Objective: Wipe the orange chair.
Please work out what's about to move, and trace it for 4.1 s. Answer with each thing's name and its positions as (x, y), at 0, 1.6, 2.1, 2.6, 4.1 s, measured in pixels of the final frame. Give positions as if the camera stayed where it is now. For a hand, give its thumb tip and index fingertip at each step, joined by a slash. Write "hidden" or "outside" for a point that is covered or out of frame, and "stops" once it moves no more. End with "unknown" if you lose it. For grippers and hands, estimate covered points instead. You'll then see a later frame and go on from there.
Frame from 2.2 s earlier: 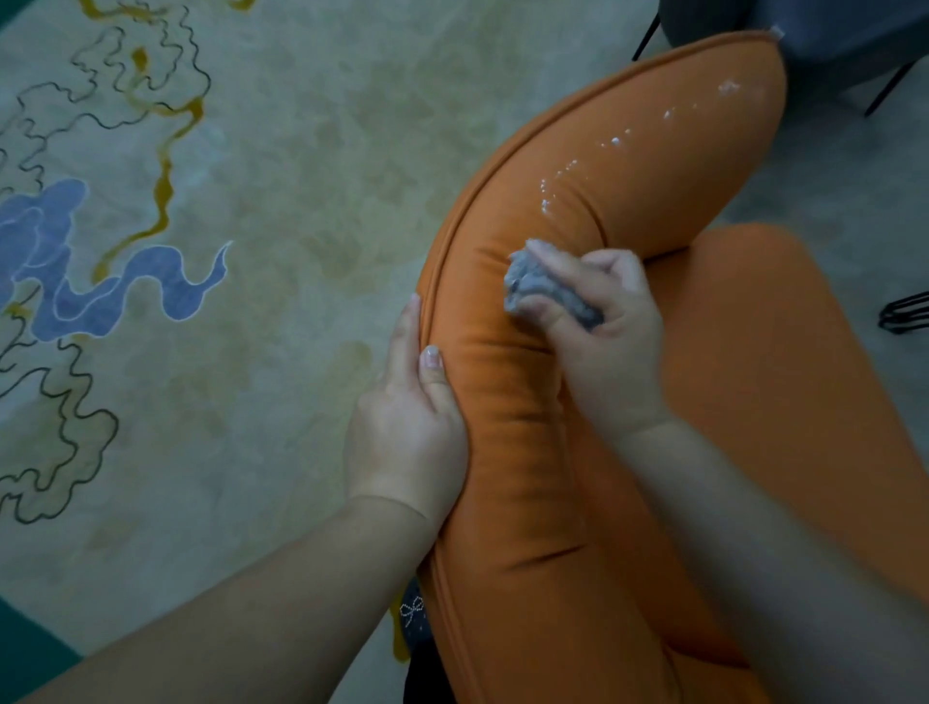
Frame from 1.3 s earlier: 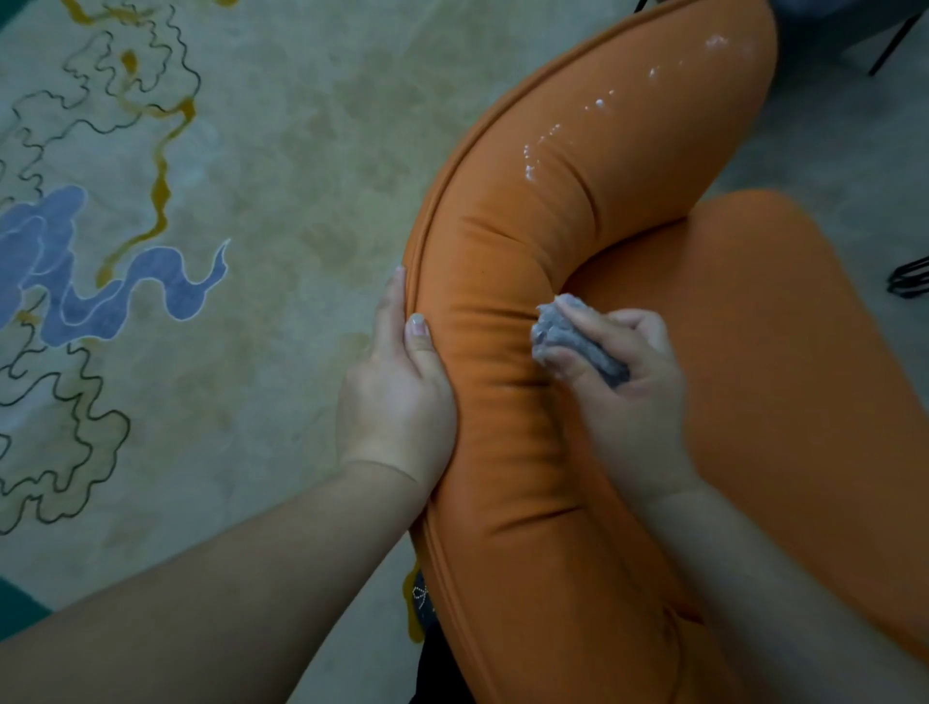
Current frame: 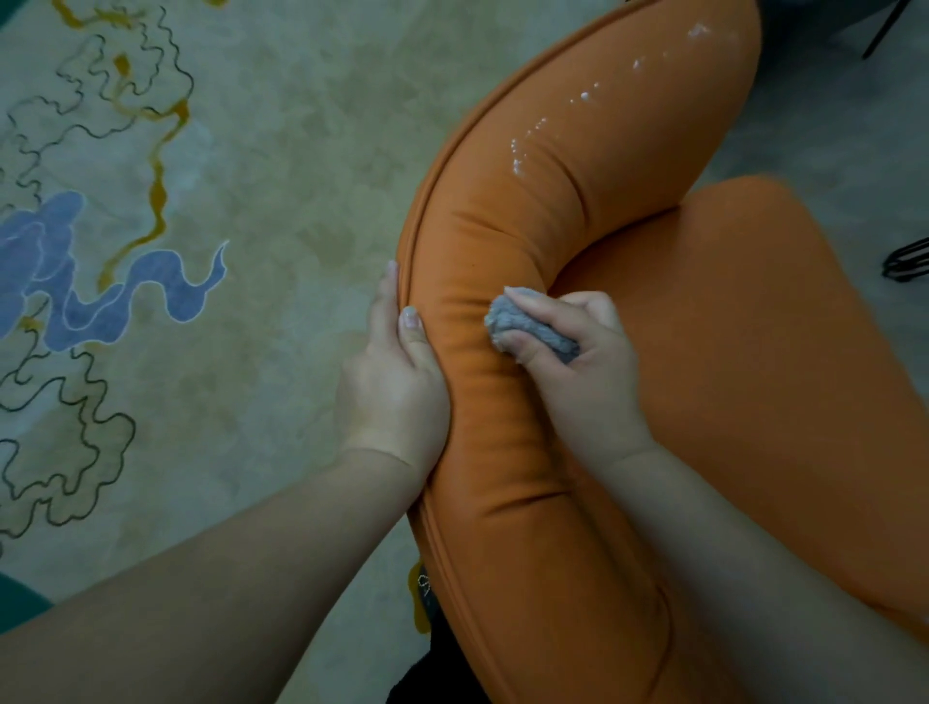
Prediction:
small grey cleaning cloth: (523, 327) (569, 321) (558, 239) (547, 163) (513, 210)
right hand: (503, 332)/(514, 283) (554, 315)/(565, 288) unknown

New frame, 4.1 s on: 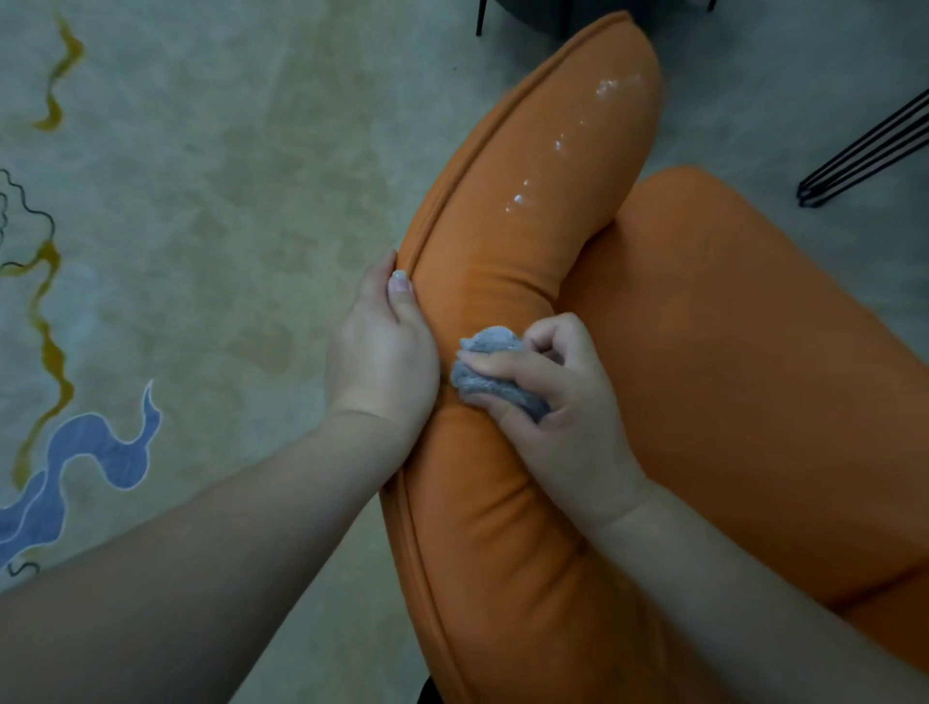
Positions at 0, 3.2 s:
small grey cleaning cloth: (491, 369) (543, 145)
left hand: (390, 272)/(388, 248) (504, 150)/(495, 94)
right hand: (470, 383)/(471, 348) (528, 138)/(539, 98)

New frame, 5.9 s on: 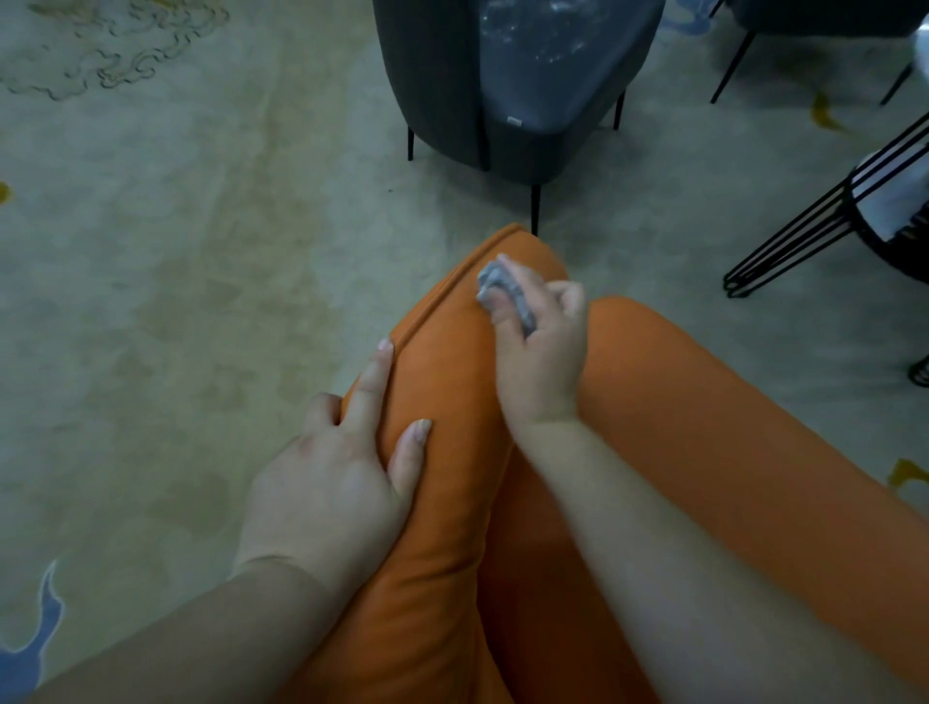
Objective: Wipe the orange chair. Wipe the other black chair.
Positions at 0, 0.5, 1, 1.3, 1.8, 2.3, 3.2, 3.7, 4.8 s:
small grey cleaning cloth: hidden hidden (510, 518) (557, 590) outside outside (244, 113) outside outside

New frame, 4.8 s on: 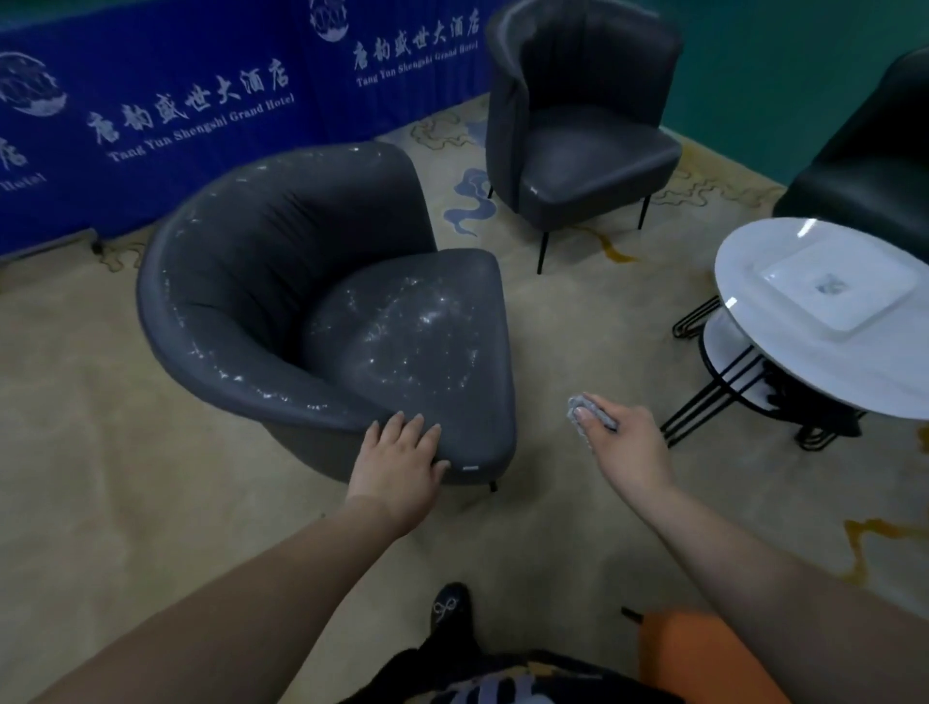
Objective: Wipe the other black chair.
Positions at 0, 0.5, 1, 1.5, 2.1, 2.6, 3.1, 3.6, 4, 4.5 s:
small grey cleaning cloth: (586, 414) (596, 306) (598, 228) (503, 189) (393, 218) (379, 288) (403, 388) (403, 409) (415, 419) (402, 405)
left hand: (446, 456)/(437, 417) (473, 348)/(461, 324) (477, 308)/(451, 304) (423, 281)/(399, 281) (389, 291)/(362, 302) (423, 343)/(403, 365) (463, 416)/(447, 440) (469, 421)/(457, 449) (469, 418)/(456, 448) (466, 409)/(452, 440)
right hand: (581, 411)/(584, 398) (592, 305)/(592, 300) (596, 227)/(592, 224) (501, 189)/(493, 189) (390, 217)/(380, 220) (383, 288)/(368, 294) (409, 389)/(390, 394) (405, 404)/(389, 413) (418, 416)/(407, 428) (406, 402)/(392, 411)

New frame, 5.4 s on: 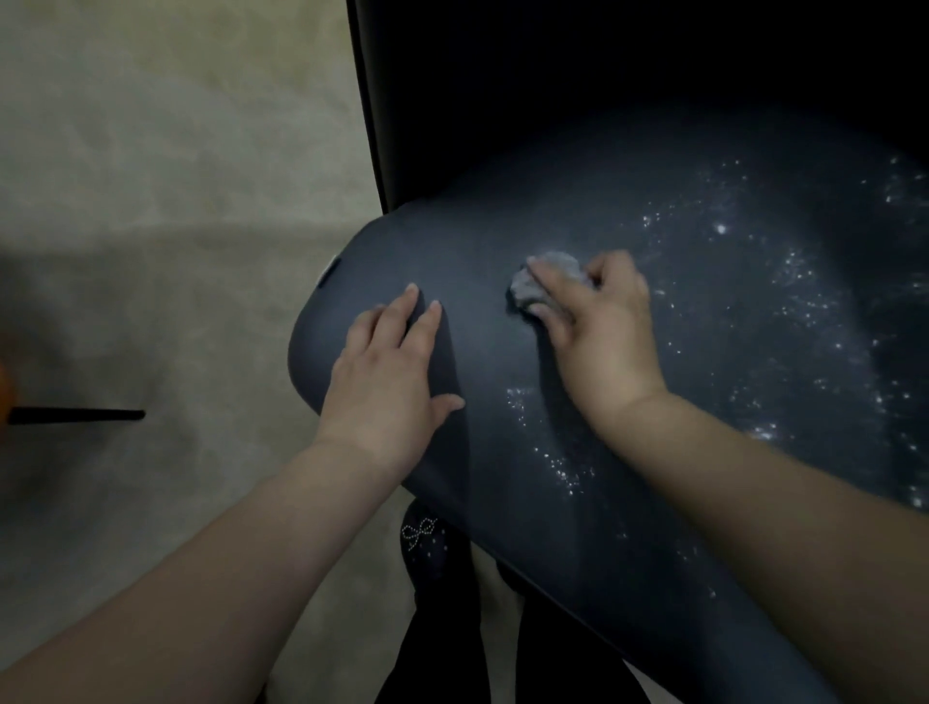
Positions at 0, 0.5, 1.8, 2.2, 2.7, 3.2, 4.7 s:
small grey cleaning cloth: (546, 284) (521, 345) (551, 451) (602, 466) (647, 421) (678, 330) (664, 215)
left hand: (460, 393)/(430, 293) (458, 382)/(439, 309) (479, 400)/(456, 321) (507, 420)/(493, 336) (520, 397)/(501, 317) (538, 376)/(520, 305) (629, 244)/(610, 169)
right hand: (536, 302)/(531, 259) (520, 369)/(503, 324) (534, 477)/(526, 445) (587, 484)/(573, 449) (633, 432)/(629, 397) (654, 344)/(668, 307) (649, 235)/(650, 195)

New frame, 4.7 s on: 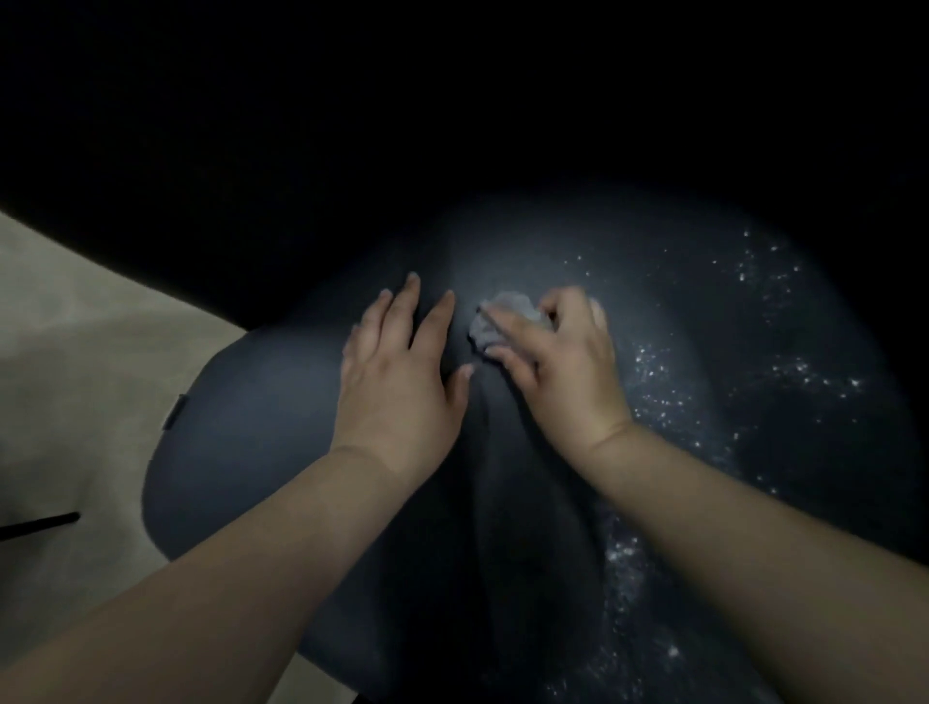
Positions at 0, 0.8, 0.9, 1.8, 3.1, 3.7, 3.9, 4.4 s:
small grey cleaning cloth: (507, 324) (584, 298) (595, 255) (721, 251) (772, 222) (710, 355) (867, 371) (888, 346)
left hand: (468, 362)/(442, 286) (522, 309)/(509, 243) (534, 300)/(526, 230) (627, 265)/(636, 206) (640, 261)/(646, 205) (672, 304)/(691, 245) (677, 312)/(694, 255) (672, 315)/(690, 258)
right hand: (494, 345)/(488, 305) (557, 321)/(563, 279) (582, 267)/(585, 226) (694, 260)/(713, 218) (766, 220)/(776, 197) (676, 372)/(686, 345) (842, 381)/(855, 346) (861, 348)/(873, 325)

